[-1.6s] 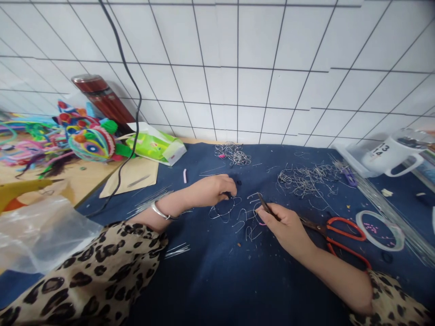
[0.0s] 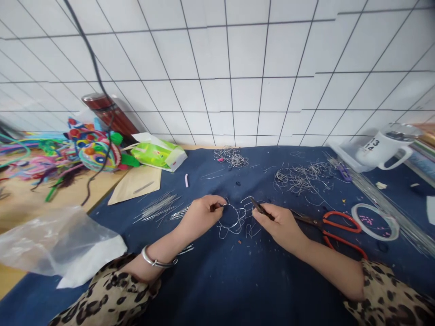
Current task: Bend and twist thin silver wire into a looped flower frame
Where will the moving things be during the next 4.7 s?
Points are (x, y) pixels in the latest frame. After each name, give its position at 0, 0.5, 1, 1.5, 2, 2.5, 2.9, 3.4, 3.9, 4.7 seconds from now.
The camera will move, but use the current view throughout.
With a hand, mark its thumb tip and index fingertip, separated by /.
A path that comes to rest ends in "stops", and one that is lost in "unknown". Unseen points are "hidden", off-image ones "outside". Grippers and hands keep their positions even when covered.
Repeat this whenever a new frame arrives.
looped silver wire flower frame: (230, 220) (229, 228) (232, 231) (236, 233) (239, 236) (241, 236) (239, 235) (236, 234) (236, 235) (219, 245)
yellow-handled pliers: (262, 210) (256, 219) (253, 221) (254, 219) (255, 220) (256, 220) (256, 220) (253, 222) (253, 219) (257, 227)
left hand: (221, 209)/(226, 206) (223, 211)/(226, 214) (226, 215)/(228, 218) (230, 218)/(234, 217) (233, 222)/(234, 219) (234, 224)/(235, 225) (229, 223)/(230, 223) (228, 221)/(228, 220) (228, 220)/(228, 218) (220, 225)/(222, 224)
right hand: (257, 213)/(261, 223) (250, 221)/(260, 231) (247, 226)/(258, 236) (249, 224)/(260, 233) (250, 225)/(261, 232) (251, 225)/(262, 232) (251, 223)/(262, 231) (249, 225)/(261, 232) (251, 225)/(262, 230) (255, 235)/(273, 242)

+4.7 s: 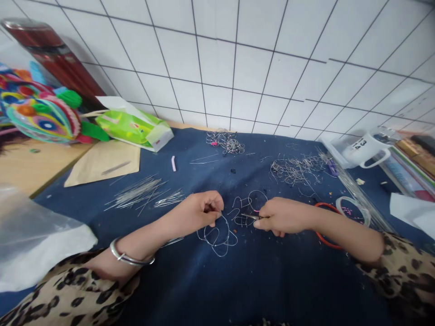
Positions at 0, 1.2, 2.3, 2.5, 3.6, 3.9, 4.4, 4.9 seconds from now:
looped silver wire flower frame: (217, 235) (217, 233) (222, 228) (222, 228) (223, 226) (223, 226) (225, 229) (227, 230)
yellow-handled pliers: (257, 217) (250, 213) (243, 210) (246, 208) (259, 193) (257, 199) (245, 207) (244, 208)
left hand: (218, 214)/(221, 213) (219, 210)/(222, 210) (221, 206)/(225, 206) (222, 207)/(225, 206) (223, 207)/(225, 200) (221, 207)/(225, 200) (222, 211)/(227, 203) (223, 211)/(227, 203)
right hand: (256, 225)/(272, 232) (248, 218)/(261, 222) (245, 215)/(252, 216) (246, 213)/(255, 215) (256, 196)/(253, 200) (252, 203)/(253, 200) (249, 211)/(254, 207) (249, 211)/(252, 203)

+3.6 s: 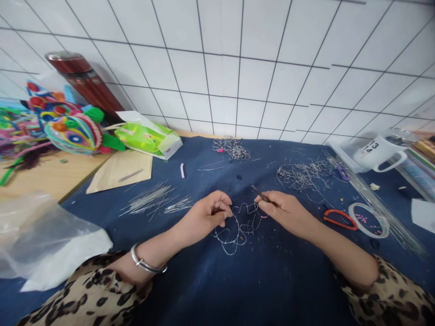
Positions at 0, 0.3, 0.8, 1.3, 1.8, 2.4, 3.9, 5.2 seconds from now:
looped silver wire flower frame: (229, 234) (230, 233) (231, 236) (233, 237) (234, 237) (234, 232) (232, 239) (224, 247)
yellow-handled pliers: (265, 199) (263, 206) (251, 214) (251, 215) (250, 214) (251, 214) (249, 217) (248, 220)
left hand: (229, 214)/(231, 206) (227, 214)/(231, 206) (228, 218)/(233, 210) (229, 218)/(233, 210) (232, 216)/(232, 211) (231, 213)/(230, 206) (233, 217)/(232, 214) (231, 224)/(231, 213)
right hand: (262, 203)/(259, 207) (258, 210)/(259, 206) (255, 218)/(260, 214) (255, 217)/(258, 210) (256, 215)/(259, 209) (253, 218)/(259, 215) (257, 216)/(256, 210) (253, 224)/(259, 220)

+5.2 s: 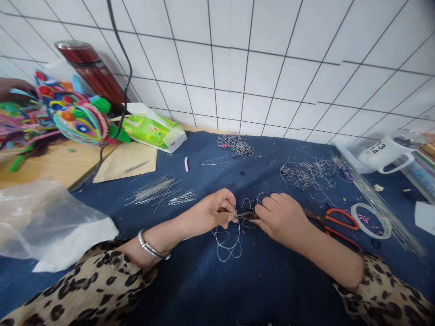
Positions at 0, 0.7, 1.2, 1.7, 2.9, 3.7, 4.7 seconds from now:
looped silver wire flower frame: (227, 239) (226, 241) (224, 243) (223, 243) (229, 237) (237, 232) (238, 218)
yellow-handled pliers: (251, 215) (251, 219) (251, 219) (251, 219) (254, 217) (255, 213) (250, 204)
left hand: (235, 217)/(235, 207) (232, 219)/(235, 211) (232, 220)/(234, 212) (234, 222)/(235, 211) (234, 215)/(234, 207) (239, 210)/(235, 204) (235, 198)/(228, 194)
right hand: (256, 219)/(262, 216) (256, 220)/(262, 219) (257, 220)/(261, 219) (252, 225)/(260, 221) (254, 224)/(262, 222) (257, 219)/(264, 219) (251, 206)/(258, 209)

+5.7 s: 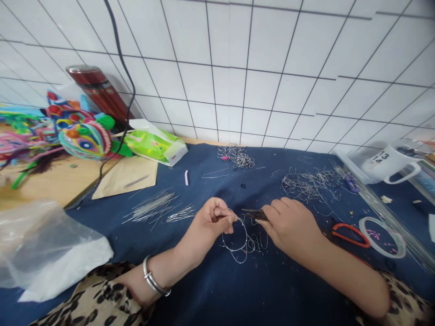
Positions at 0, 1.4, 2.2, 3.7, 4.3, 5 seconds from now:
looped silver wire flower frame: (238, 241) (239, 249) (242, 248) (242, 244) (242, 250) (242, 252)
yellow-handled pliers: (259, 215) (255, 222) stops
left hand: (235, 216)/(228, 211) (239, 224)/(233, 217) (239, 223)/(232, 218) (238, 219)/(232, 215) (240, 225)/(235, 220) (241, 227)/(235, 220)
right hand: (261, 221)/(268, 220) (257, 228)/(265, 226) (271, 222)/(265, 222) (267, 223)/(266, 223) (260, 229)/(266, 228) (262, 226)/(266, 226)

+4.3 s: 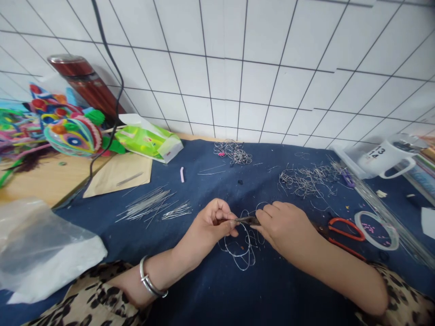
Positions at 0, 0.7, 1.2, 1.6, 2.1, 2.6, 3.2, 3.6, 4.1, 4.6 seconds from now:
right hand: (257, 225)/(263, 224) (260, 222)/(263, 222) (269, 217)/(265, 223) (270, 217)/(265, 223) (270, 216)/(266, 222) (267, 214)/(263, 221) (254, 220)/(261, 218) (259, 217)/(264, 218) (265, 212)/(264, 219) (266, 213)/(265, 221)

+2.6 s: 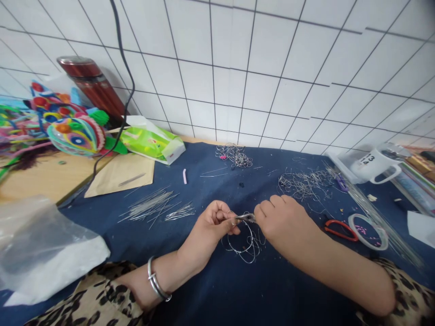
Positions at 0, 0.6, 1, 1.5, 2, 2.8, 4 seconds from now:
yellow-handled pliers: (252, 217) (253, 215) (255, 217) (253, 218) (252, 220) (255, 219) (258, 242)
right hand: (269, 215)/(265, 221) (257, 221)/(263, 219) (262, 217)/(267, 218) (268, 213)/(266, 219) (269, 214)/(268, 221) (263, 218)/(268, 220) (254, 238)/(258, 268)

